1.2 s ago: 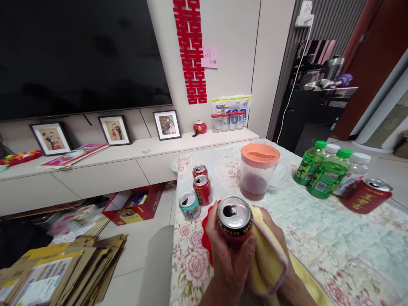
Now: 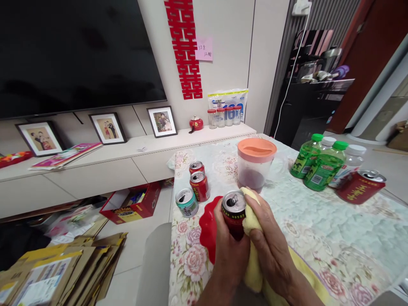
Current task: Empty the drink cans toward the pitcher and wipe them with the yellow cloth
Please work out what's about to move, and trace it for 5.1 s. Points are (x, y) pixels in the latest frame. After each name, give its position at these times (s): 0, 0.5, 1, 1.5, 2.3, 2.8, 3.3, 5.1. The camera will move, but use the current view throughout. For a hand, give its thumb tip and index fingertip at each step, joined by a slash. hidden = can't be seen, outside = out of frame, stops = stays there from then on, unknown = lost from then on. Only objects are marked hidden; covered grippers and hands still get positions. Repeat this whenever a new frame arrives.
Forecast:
red can with dark top band: (234, 212) (259, 227) (232, 210) (250, 222) (237, 220) (247, 228) (247, 228) (238, 230)
yellow cloth: (254, 247) (280, 252) (251, 243) (270, 253) (258, 257) (266, 259) (274, 260) hidden
left hand: (251, 222)/(230, 198) (268, 244)/(253, 206) (244, 218)/(226, 199) (261, 235)/(235, 203) (251, 226)/(231, 203) (264, 237)/(238, 204) (256, 246)/(236, 209) (252, 245)/(224, 206)
right hand: (251, 227)/(245, 197) (274, 194)/(260, 188) (251, 232)/(253, 200) (265, 198)/(249, 197) (259, 208)/(244, 197) unknown

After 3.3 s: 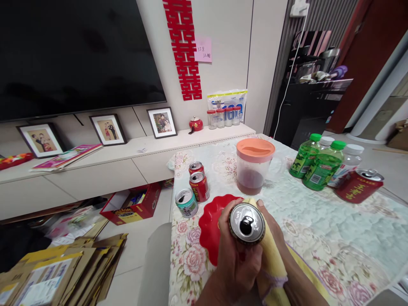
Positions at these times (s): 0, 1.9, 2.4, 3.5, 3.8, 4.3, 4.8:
red can with dark top band: (245, 227) (236, 229) (223, 219) (238, 229) (228, 218) (235, 219) (242, 231)
yellow cloth: (272, 259) hidden (247, 250) (263, 259) (248, 248) (254, 241) (265, 260)
left hand: (254, 245)/(235, 209) (250, 244)/(223, 206) (239, 222)/(211, 207) (250, 244)/(225, 208) (239, 224)/(215, 204) (245, 226)/(221, 202) (260, 245)/(229, 214)

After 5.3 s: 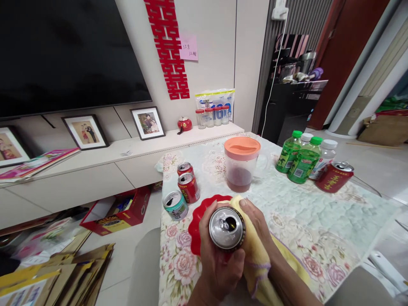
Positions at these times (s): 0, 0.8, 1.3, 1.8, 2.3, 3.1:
red can with dark top band: (227, 229) (218, 225) (221, 230) (204, 227) (223, 214) (342, 186)
yellow cloth: (257, 251) (263, 243) (252, 251) (264, 244) (278, 261) (266, 248)
left hand: (240, 247)/(213, 208) (234, 231)/(204, 209) (238, 241)/(206, 211) (219, 236)/(180, 219) (226, 234)/(206, 201) (246, 231)/(241, 210)

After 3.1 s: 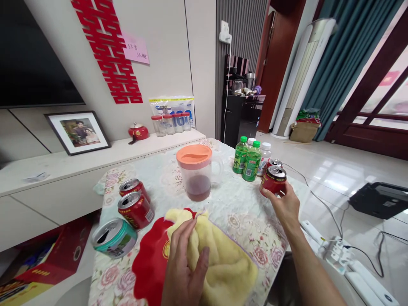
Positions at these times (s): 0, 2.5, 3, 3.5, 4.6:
red can with dark top band: (273, 181) (257, 179) stops
yellow cloth: (217, 259) (196, 248) (192, 245) (232, 219) (218, 226)
red can with gold lettering: (136, 210) (136, 210) (130, 207) (148, 224) (164, 226)
left hand: (201, 246)/(195, 223) (133, 208)/(123, 199) (131, 209)/(123, 199) (151, 231)/(148, 205) (167, 235)/(168, 204)

